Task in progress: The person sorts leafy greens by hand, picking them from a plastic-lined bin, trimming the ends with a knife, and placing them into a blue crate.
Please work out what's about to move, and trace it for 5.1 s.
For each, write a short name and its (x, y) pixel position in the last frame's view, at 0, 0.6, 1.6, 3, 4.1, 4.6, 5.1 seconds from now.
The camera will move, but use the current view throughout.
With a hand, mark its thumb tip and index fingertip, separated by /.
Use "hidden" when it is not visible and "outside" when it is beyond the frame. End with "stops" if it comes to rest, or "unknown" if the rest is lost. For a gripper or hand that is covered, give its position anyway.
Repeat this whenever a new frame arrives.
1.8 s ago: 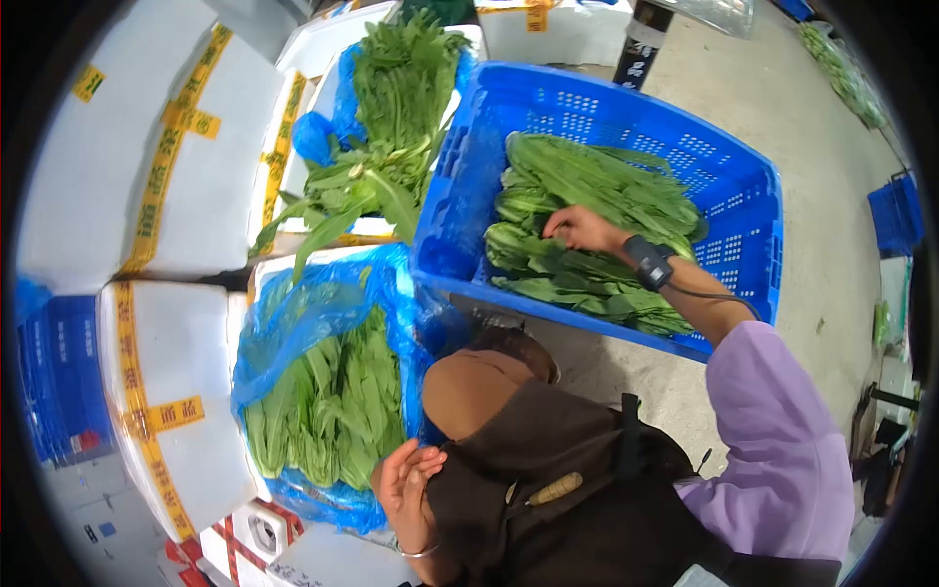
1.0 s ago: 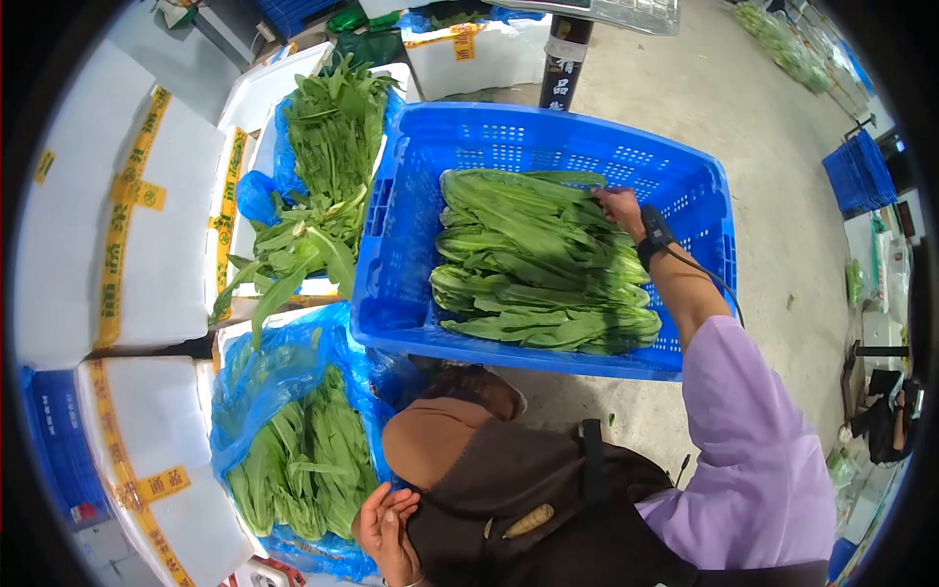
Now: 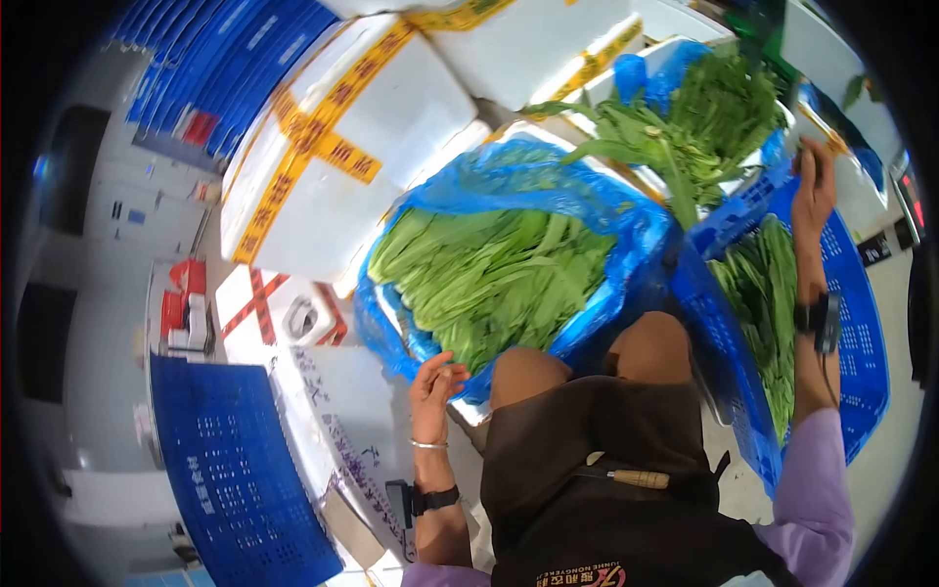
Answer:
long green lettuce head: (448, 249) (469, 283) (579, 336) (799, 290) (773, 325) (780, 315) (780, 315)
left hand: (448, 369)/(449, 355) (412, 298)/(432, 316) (647, 499)/(683, 499) (586, 372)/(579, 341) (513, 365)/(512, 344) (383, 297)/(377, 295) (396, 288)/(377, 284)
right hand: (800, 151)/(799, 134) (596, 369)/(578, 356) (664, 369)/(587, 383) (819, 397)/(817, 331) (766, 378)/(782, 348) (771, 322)/(775, 298) (732, 323)/(730, 315)

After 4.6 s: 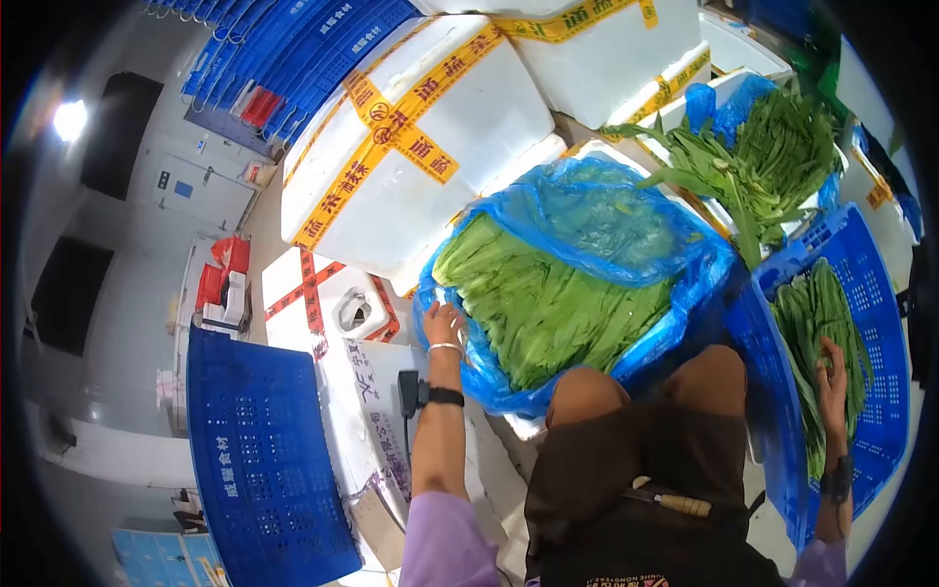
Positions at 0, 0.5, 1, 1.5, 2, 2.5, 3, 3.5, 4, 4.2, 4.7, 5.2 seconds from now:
long green lettuce head: (491, 261) (489, 259) (489, 298) (615, 381) (633, 403) (702, 349) (824, 372) (829, 341) stops
blue plastic bin liner: (580, 257) (580, 257) (580, 257) (580, 257) (580, 257) (580, 257) (580, 257) (580, 257) (574, 227) (577, 193) (597, 170) (600, 170)
left hand: (448, 301)/(440, 297) (459, 292)/(440, 287) (483, 334)/(451, 324) (614, 508)/(600, 480) (622, 462)/(607, 398) (675, 455)/(644, 375) (638, 428)/(618, 377) (516, 335)/(506, 320) (507, 217)/(495, 183) (502, 189)/(497, 152) (565, 175)/(566, 155) (595, 152)/(583, 140)
right hand: (818, 365)/(824, 342) (787, 363)/(785, 355) (682, 397)/(672, 367) (684, 453)/(652, 409) (673, 524)/(683, 431) (765, 472)/(791, 383) (844, 447)/(851, 414) (833, 346)/(834, 327) (649, 279)/(634, 255) (652, 201)/(643, 165) (632, 162)/(623, 138) (612, 146)/(609, 140)

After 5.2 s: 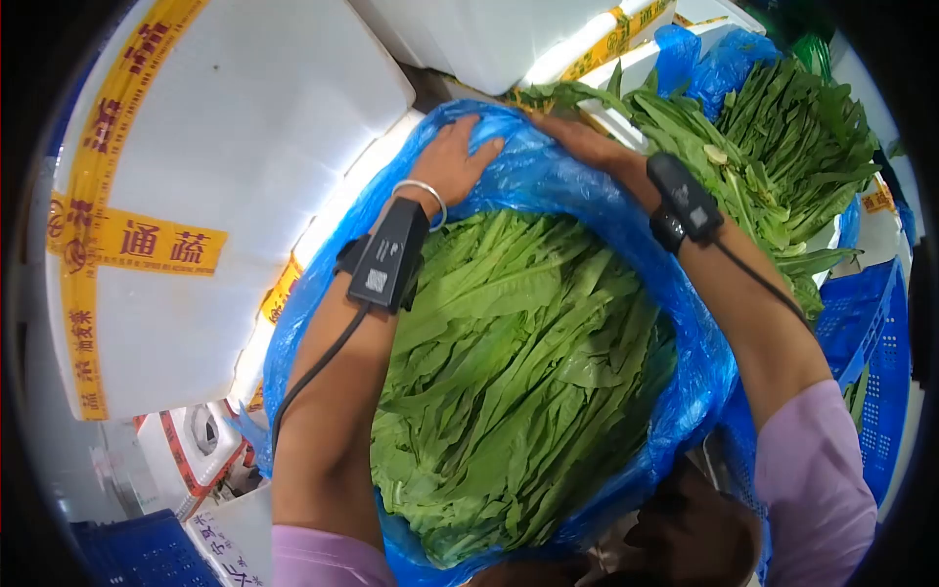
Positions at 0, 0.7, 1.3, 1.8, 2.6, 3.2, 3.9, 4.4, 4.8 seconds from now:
blue plastic bin liner: (514, 191) (542, 227) stops
large leafy lettuce head: hidden hidden hidden hidden (507, 498) (413, 579) (434, 495) outside outside
bunch of green lettuce heads: (491, 352) (491, 352) (491, 352) (463, 361) (468, 369) (396, 393) stops
left hand: (500, 143)/(473, 117) (465, 389)/(420, 321) (437, 413)/(375, 361) (442, 430)/(398, 391) (438, 481)/(438, 457) (262, 520)/(228, 488) outside outside outside
right hand: (535, 126)/(526, 112) (616, 156)/(607, 110) (531, 430)/(431, 377) (521, 457)/(451, 428) (566, 476)/(554, 460) outside (543, 498)/(552, 455) unknown

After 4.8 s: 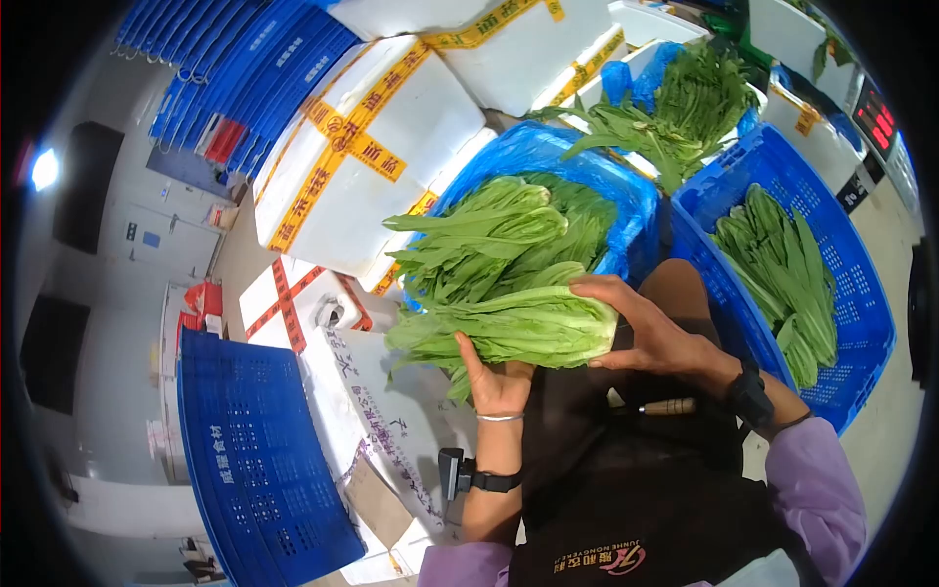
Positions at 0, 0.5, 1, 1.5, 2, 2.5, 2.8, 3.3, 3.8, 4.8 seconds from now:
large leafy lettuce head: (511, 329) (546, 323) (580, 390) (583, 399) (592, 394) (526, 376) (488, 365) (465, 372) (506, 358) (485, 383)
small wooden-handled knife: (657, 406) (657, 406) (657, 406) (657, 406) (657, 406) (657, 406) (657, 406) hidden hidden (637, 398)
single lettuce leaf: hidden hidden hidden (597, 371) (573, 356) (667, 136) (636, 135) stops
left hand: (454, 336)/(484, 309) (505, 395)/(503, 388) (578, 356)/(581, 334) (588, 355)/(587, 334) (584, 369)/(577, 324) (483, 361)/(499, 336) (439, 341)/(469, 322) (431, 316)/(463, 293) (449, 309)/(492, 288) (438, 336)/(485, 324)
right hand: (600, 360)/(578, 291) (637, 312)/(623, 289) (627, 324)/(608, 292) (646, 339)/(640, 327) (665, 266)/(663, 262) (694, 133)/(691, 134) (659, 148)/(663, 121) (659, 427)/(656, 403) (578, 372)/(571, 339) (652, 395)/(640, 389)

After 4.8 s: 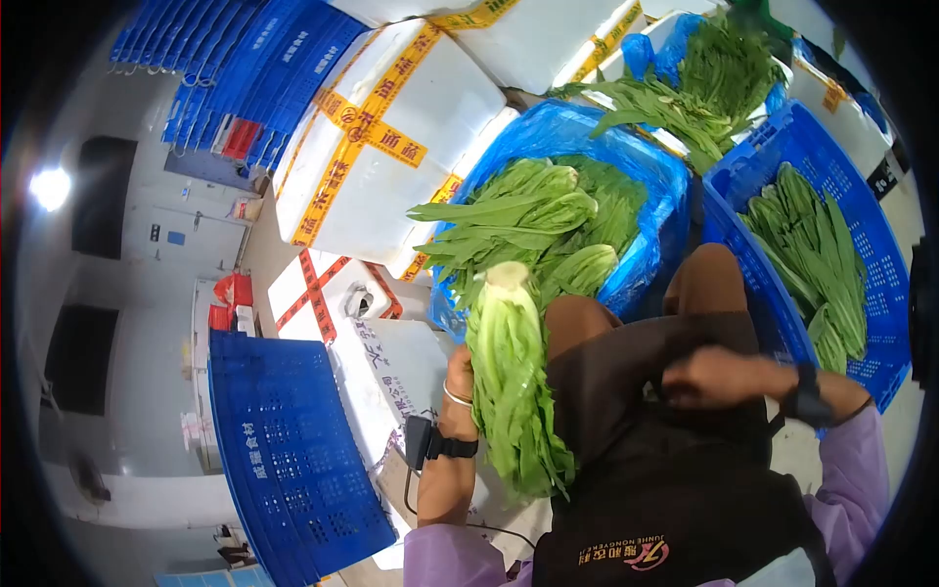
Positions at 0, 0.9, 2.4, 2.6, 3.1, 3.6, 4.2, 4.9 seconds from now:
large leafy lettuce head: (514, 379) (586, 420) (648, 285) (637, 281) (611, 300) (609, 313) (600, 346) (856, 183)
small wooden-handled knife: (668, 390) (644, 367) (677, 400) stops
left hand: (465, 332)/(513, 318) (574, 383)/(597, 355) (653, 396)/(653, 337) (596, 349)/(562, 300) (539, 298)/(525, 285) (485, 299)/(489, 300) (487, 263)/(478, 255) (489, 288)/(479, 285)
right hand: (683, 390)/(671, 383) (683, 383)/(692, 364) (704, 341)/(676, 301) (699, 357)/(679, 301) (691, 399)/(671, 317) (704, 403)/(673, 337) (699, 405)/(667, 339) (890, 293)/(896, 232)

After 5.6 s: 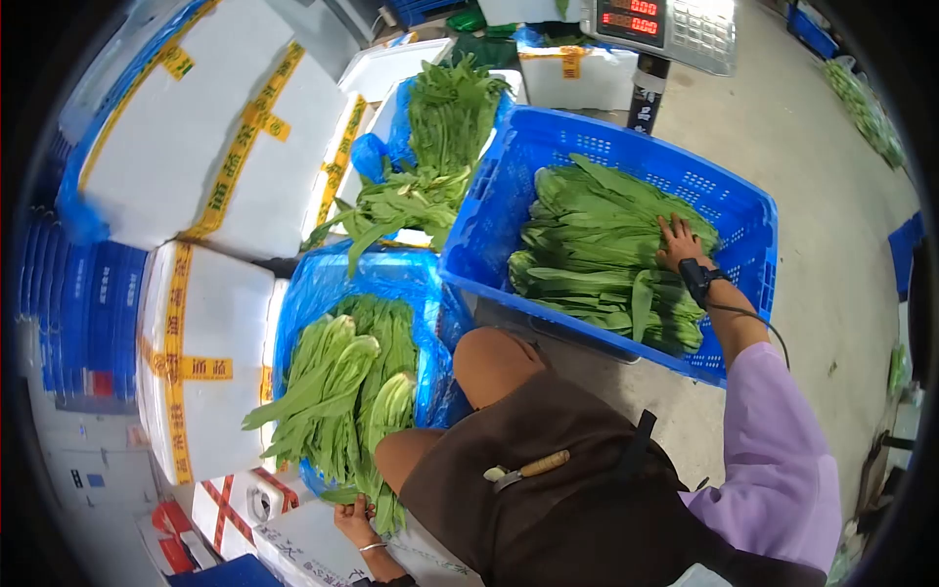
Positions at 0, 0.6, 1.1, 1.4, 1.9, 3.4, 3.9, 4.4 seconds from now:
slender green lettuce head: (386, 433) (386, 433) (386, 433) (377, 416) (338, 440) (389, 510) (400, 519) (401, 522)
left hand: (359, 494)/(353, 496) (375, 505)/(370, 504) (322, 456)/(314, 447) (378, 397)/(365, 374) (357, 453)/(309, 421) (453, 525)/(425, 520) (458, 525)/(440, 522) (465, 519)/(461, 520)
right hand: (665, 252)/(660, 216) (580, 173)/(571, 162) (577, 166)/(583, 165) (521, 186)/(515, 185) (382, 405)/(355, 379) (475, 507)/(457, 499) (478, 497)/(467, 493) (466, 476)/(458, 471)

